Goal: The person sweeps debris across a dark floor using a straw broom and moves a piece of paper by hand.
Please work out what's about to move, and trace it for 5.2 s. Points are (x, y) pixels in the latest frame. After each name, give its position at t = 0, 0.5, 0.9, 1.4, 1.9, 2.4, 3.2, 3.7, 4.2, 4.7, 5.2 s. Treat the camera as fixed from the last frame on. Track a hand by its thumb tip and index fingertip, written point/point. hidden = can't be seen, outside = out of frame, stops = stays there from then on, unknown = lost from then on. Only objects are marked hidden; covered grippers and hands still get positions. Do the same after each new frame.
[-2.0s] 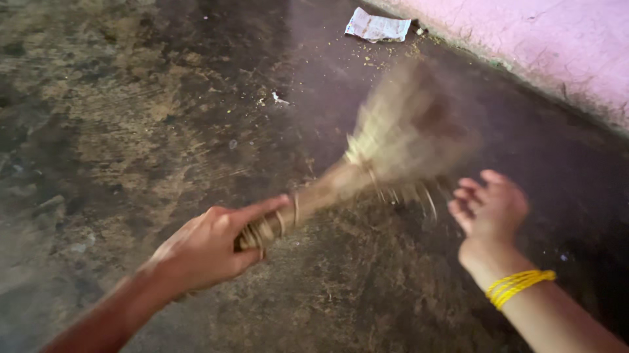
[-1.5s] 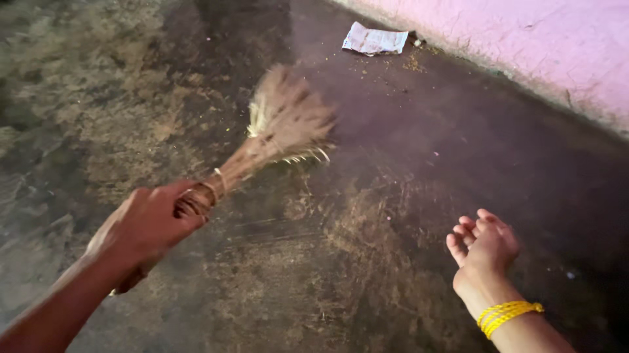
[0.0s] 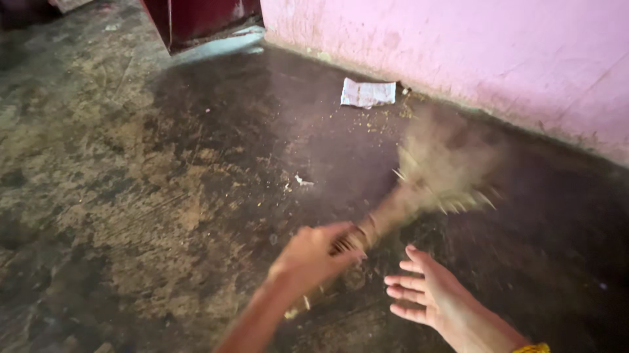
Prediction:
straw hand broom: (403, 206) (397, 202) (432, 174) (580, 203) (560, 200) (484, 172) (477, 191) (544, 217) (432, 203) (412, 190) (361, 238)
left hand: (358, 258)/(346, 228) (359, 240)/(347, 223) (404, 217)/(390, 200) (498, 224)/(490, 194) (452, 195)/(431, 173) (467, 186)/(459, 202) (470, 197)/(464, 211) (538, 238)/(520, 230) (428, 214)/(423, 222) (422, 207)/(400, 210) (349, 260)/(344, 256)
right hand: (409, 255)/(402, 268) (415, 238)/(401, 249) (396, 190)/(390, 193) (544, 204)/(542, 207) (550, 218)/(545, 221) (487, 193)/(479, 191) (475, 217)/(482, 205) (596, 225)/(581, 231) (539, 232)/(524, 238) (517, 224)/(505, 225) (505, 229)/(496, 230)

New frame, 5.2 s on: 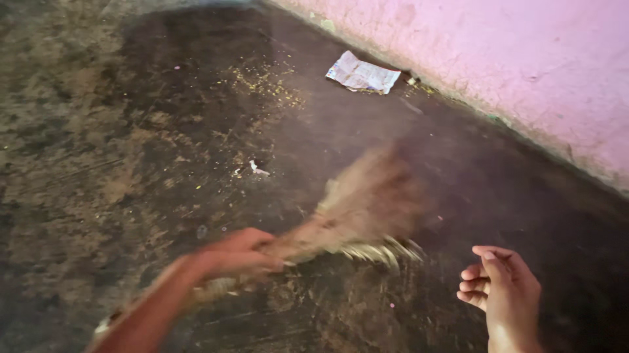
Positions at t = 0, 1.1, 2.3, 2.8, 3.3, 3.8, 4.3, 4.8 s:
straw hand broom: (305, 240) (458, 206) (589, 246) (477, 167) (450, 203) (492, 210) (387, 173) (332, 225)
left hand: (281, 267)/(283, 259) (396, 278)/(399, 213) (392, 218)/(377, 203) (403, 231)/(389, 225) (335, 228)/(319, 222) (404, 236)/(379, 218) (397, 193)/(380, 208) (309, 227)/(311, 229)
right hand: (487, 256)/(475, 254) (442, 217)/(427, 212) (538, 242)/(534, 246) (432, 202)/(437, 200) (406, 226)/(423, 229) (472, 224)/(462, 231) (393, 225)/(384, 219) (359, 226)/(368, 222)

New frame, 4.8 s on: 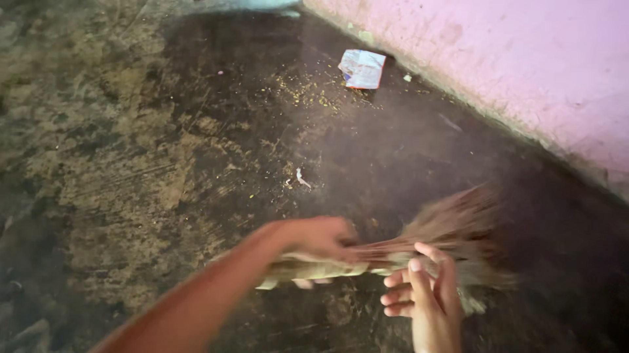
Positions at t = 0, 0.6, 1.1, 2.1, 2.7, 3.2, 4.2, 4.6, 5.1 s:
straw hand broom: (378, 257) (257, 212) (254, 171) (430, 215) (550, 225) (517, 161) (531, 224) (521, 171) (540, 208)
left hand: (354, 260)/(351, 259) (209, 246)/(208, 228) (227, 211)/(215, 192) (389, 254)/(380, 213) (403, 206)/(366, 183) (390, 240)/(359, 217) (467, 141)/(446, 156) (423, 157)/(414, 165) (403, 163)/(399, 175)
right hand: (415, 261)/(418, 252) (370, 231)/(377, 220) (422, 252)/(427, 244) (407, 218)/(391, 222) (517, 196)/(504, 201) (504, 165)/(494, 174) (512, 235)/(497, 237) (507, 183)/(492, 193) (520, 199)/(504, 204)

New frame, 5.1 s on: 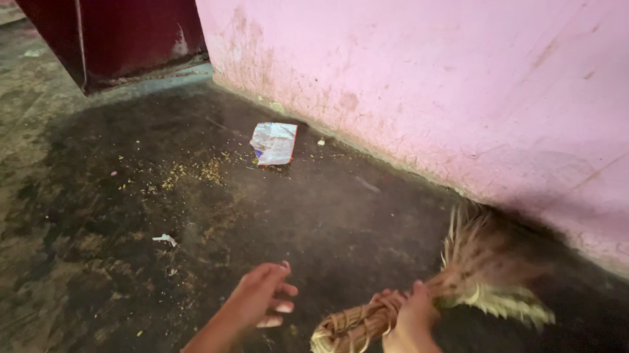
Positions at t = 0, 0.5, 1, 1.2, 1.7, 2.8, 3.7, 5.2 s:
straw hand broom: (437, 292) (429, 290) (385, 259) (447, 295) (393, 258) (448, 286) (437, 260) (411, 256)
left hand: (281, 264)/(286, 272) (291, 268)/(291, 279) (280, 271)/(280, 278) (278, 277)/(277, 286) (275, 280)/(277, 283) (271, 275)/(278, 267) (260, 260)/(267, 255) (246, 270)/(253, 265)
right hand: (418, 282)/(402, 290) (410, 296)/(394, 306) (390, 285)/(377, 292) (420, 302)/(405, 304) (398, 280)/(386, 287) (431, 288)/(420, 290) (437, 270)/(427, 277) (409, 266)/(401, 276)

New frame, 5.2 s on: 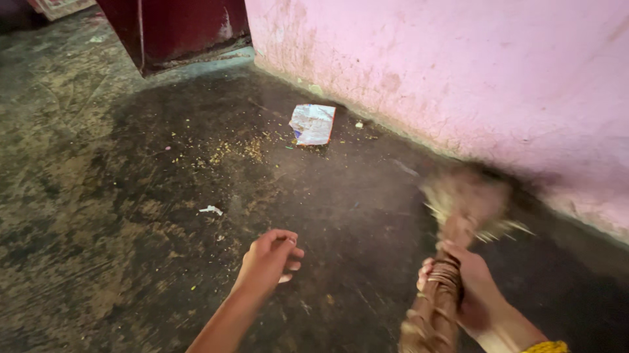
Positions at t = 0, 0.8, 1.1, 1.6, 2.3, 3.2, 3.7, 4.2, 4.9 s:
straw hand broom: (456, 235) (435, 256) (388, 252) (466, 309) (274, 230) (263, 202) (261, 262) (180, 214) (381, 240)
white printed paper wrapper: (313, 125) (313, 125) (314, 135) (163, 104) stops
left hand: (291, 243)/(297, 240) (308, 248)/(313, 246) (368, 296)/(356, 281) (375, 347)/(385, 306) (184, 294)/(183, 271) (198, 264)/(191, 248) (134, 313)/(145, 281) (100, 289)/(89, 280) (308, 333)/(288, 289)
right hand: (455, 246)/(446, 255) (431, 272)/(420, 275) (385, 279)/(380, 285) (445, 301)/(423, 314) (387, 323)/(382, 321) (372, 276)/(371, 270) (350, 265)/(349, 269) (342, 278)/(341, 283) (371, 227)/(359, 237)

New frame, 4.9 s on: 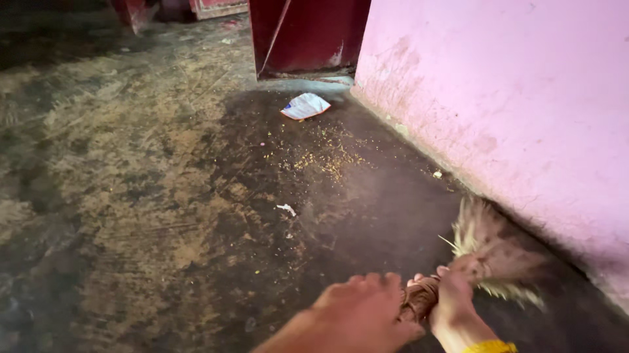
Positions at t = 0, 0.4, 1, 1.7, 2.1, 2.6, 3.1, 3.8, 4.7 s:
straw hand broom: (462, 273) (446, 217) (478, 187) (452, 199) (448, 203) (399, 200) (389, 240) (416, 165) (396, 145)
small whitish lump: (437, 175) (375, 151) (217, 189) stops
left hand: (415, 330)/(388, 286) (343, 302)/(324, 260) (337, 254)/(323, 224) (316, 228)/(300, 210) (290, 237)/(270, 219) (286, 241)/(266, 223) (271, 233)/(252, 222) (264, 211)/(259, 197) (217, 196)/(217, 187)
right hand: (454, 257)/(437, 263) (457, 232)/(451, 252) (509, 213)/(495, 215) (466, 217)/(460, 224) (450, 214)/(445, 231) (417, 230)/(416, 228) (379, 246)/(378, 244) (413, 179)/(404, 190) (403, 169)/(401, 183)

